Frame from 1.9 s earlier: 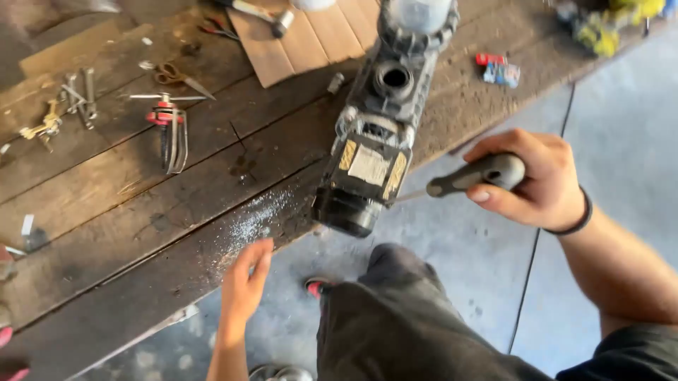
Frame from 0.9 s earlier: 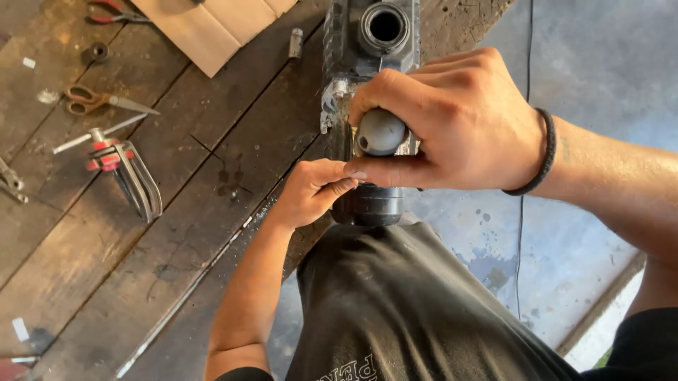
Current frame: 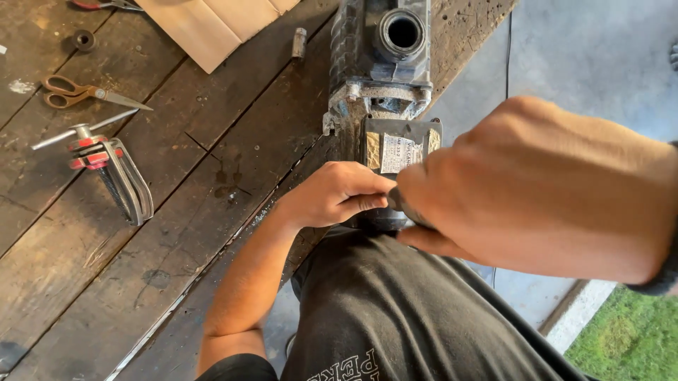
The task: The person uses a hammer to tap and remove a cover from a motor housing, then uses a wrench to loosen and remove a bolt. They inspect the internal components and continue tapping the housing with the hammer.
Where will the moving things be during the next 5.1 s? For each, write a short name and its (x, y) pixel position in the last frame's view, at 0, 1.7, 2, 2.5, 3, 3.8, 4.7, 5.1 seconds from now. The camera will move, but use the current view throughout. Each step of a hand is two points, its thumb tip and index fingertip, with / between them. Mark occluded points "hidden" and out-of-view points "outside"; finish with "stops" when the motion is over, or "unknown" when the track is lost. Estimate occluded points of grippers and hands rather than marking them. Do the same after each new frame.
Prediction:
screwdriver with gray and black handle: (405, 203) hidden hidden hidden (572, 119) (525, 84) (522, 67) (512, 79)
left hand: (384, 204)/(397, 191) (386, 191)/(358, 195) (371, 195)/(363, 199) (385, 188)/(370, 186) (385, 191)/(360, 187) (459, 99)/(463, 107) (463, 114)/(456, 124) (471, 112)/(444, 121)

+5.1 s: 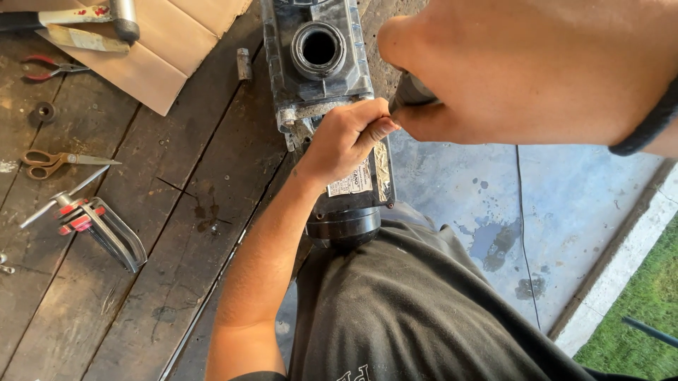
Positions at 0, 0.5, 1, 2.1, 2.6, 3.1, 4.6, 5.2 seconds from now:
screwdriver with gray and black handle: (409, 93) (414, 80) (425, 93) hidden hidden hidden (446, 207) (441, 204)
left hand: (394, 123)/(375, 133) (394, 122)/(375, 131) (396, 124)/(388, 129) (413, 119)/(369, 121) (421, 119)/(386, 109) (409, 119)/(377, 120) (418, 216)/(399, 213) (426, 221)/(397, 205)
right hand: (404, 99)/(472, 81) (398, 100)/(463, 66) (388, 120)/(520, 100) unknown

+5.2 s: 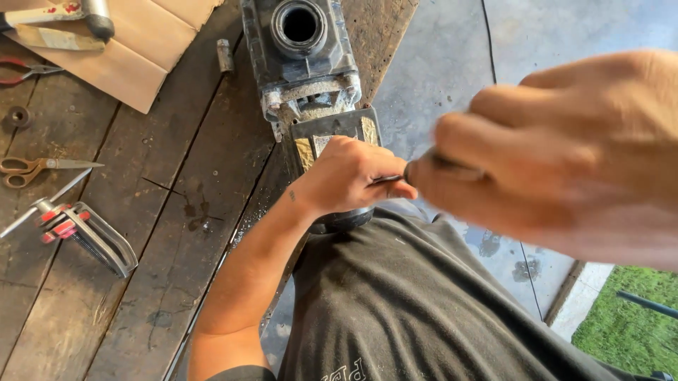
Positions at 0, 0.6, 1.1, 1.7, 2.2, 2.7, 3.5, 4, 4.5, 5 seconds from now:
screwdriver with gray and black handle: (424, 169) (425, 189) (418, 176) (551, 193) (410, 153) (407, 151) hidden hidden (457, 170) (403, 159)
black terminal box cover with labels: (333, 138) (333, 138) (333, 138) (353, 150) (351, 153) (252, 187) (190, 282) (191, 290) stops
left hand: (413, 194)/(383, 183) (403, 191)/(391, 184) (416, 195)/(379, 182) (358, 198)/(347, 105) (354, 199)/(346, 105) (289, 227)/(232, 153) (220, 285)/(159, 271) (152, 282)/(161, 269) (157, 284)/(159, 272) (234, 200)/(234, 196)
right hand: (490, 229)/(465, 176) (460, 244)/(427, 186) (437, 229)/(464, 160) (612, 221)/(604, 185) (389, 196)/(392, 104) (389, 178)/(382, 109) (382, 176)/(380, 161) (387, 181)/(397, 174) (400, 183)/(399, 173) (378, 165)/(374, 127)

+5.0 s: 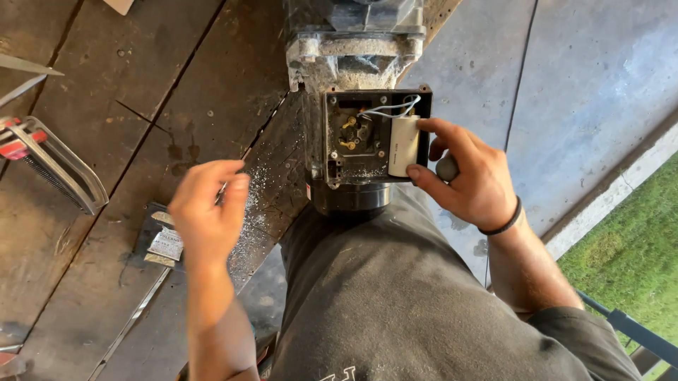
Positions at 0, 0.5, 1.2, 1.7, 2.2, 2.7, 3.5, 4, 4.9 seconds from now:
screwdriver with gray and black handle: (447, 168) (433, 134) (447, 119) (431, 132) (407, 151) (489, 157) (528, 167) (489, 133) (478, 149)
white cylindrical capacitor: (404, 146) (404, 142) (415, 140) (405, 142) (393, 149) (417, 113) stops
left hand: (238, 172)/(239, 167) (336, 134)/(313, 90) (338, 121)/(314, 79) (336, 125)/(312, 81) (330, 132)/(305, 84) (326, 136)/(306, 92) (408, 132)/(385, 94) (364, 199)/(317, 158) (302, 174)/(290, 155)
right hand: (414, 167)/(425, 123) (401, 168)/(419, 104) (410, 146)/(428, 139) (409, 149)/(433, 110) (385, 151)/(398, 123) (465, 136)/(482, 112) (530, 167)/(495, 138) (477, 154)/(467, 139) (500, 167)/(512, 184)

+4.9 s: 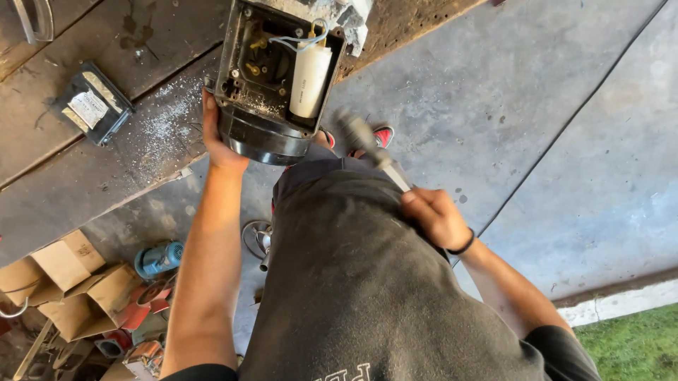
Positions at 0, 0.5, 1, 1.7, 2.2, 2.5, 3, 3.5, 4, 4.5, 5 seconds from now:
screwdriver with gray and black handle: (379, 157) (430, 118) (342, 180) (108, 146) (75, 126) (66, 173) stops
left hand: (218, 102)/(217, 79) (213, 103)/(219, 86) (215, 147)/(223, 146) (42, 185)/(38, 189) (39, 150)/(15, 140) (149, 163)/(145, 130) (243, 209)/(262, 193) (492, 244)/(497, 225) (663, 139)/(646, 125) outside outside
right hand: (409, 195)/(414, 218) (410, 189)/(416, 213) (364, 204)/(385, 207) (222, 170)/(213, 157) unknown

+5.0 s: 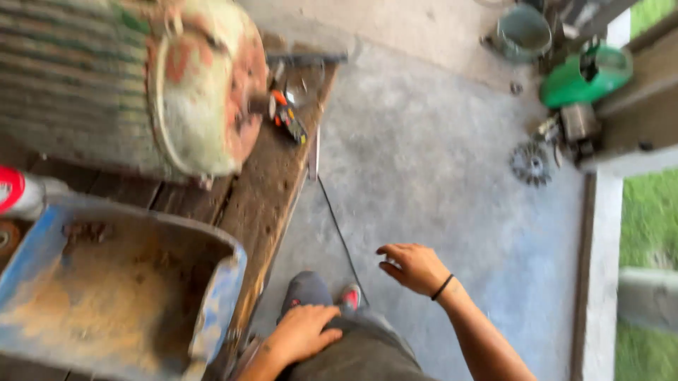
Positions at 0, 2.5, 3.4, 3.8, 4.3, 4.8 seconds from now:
steel club hammer with black handle: (300, 58) (267, 377) outside outside outside outside
left hand: (340, 330)/(337, 314) outside outside outside outside outside
right hand: (382, 262)/(382, 251) (299, 378)/(293, 377) outside outside outside outside

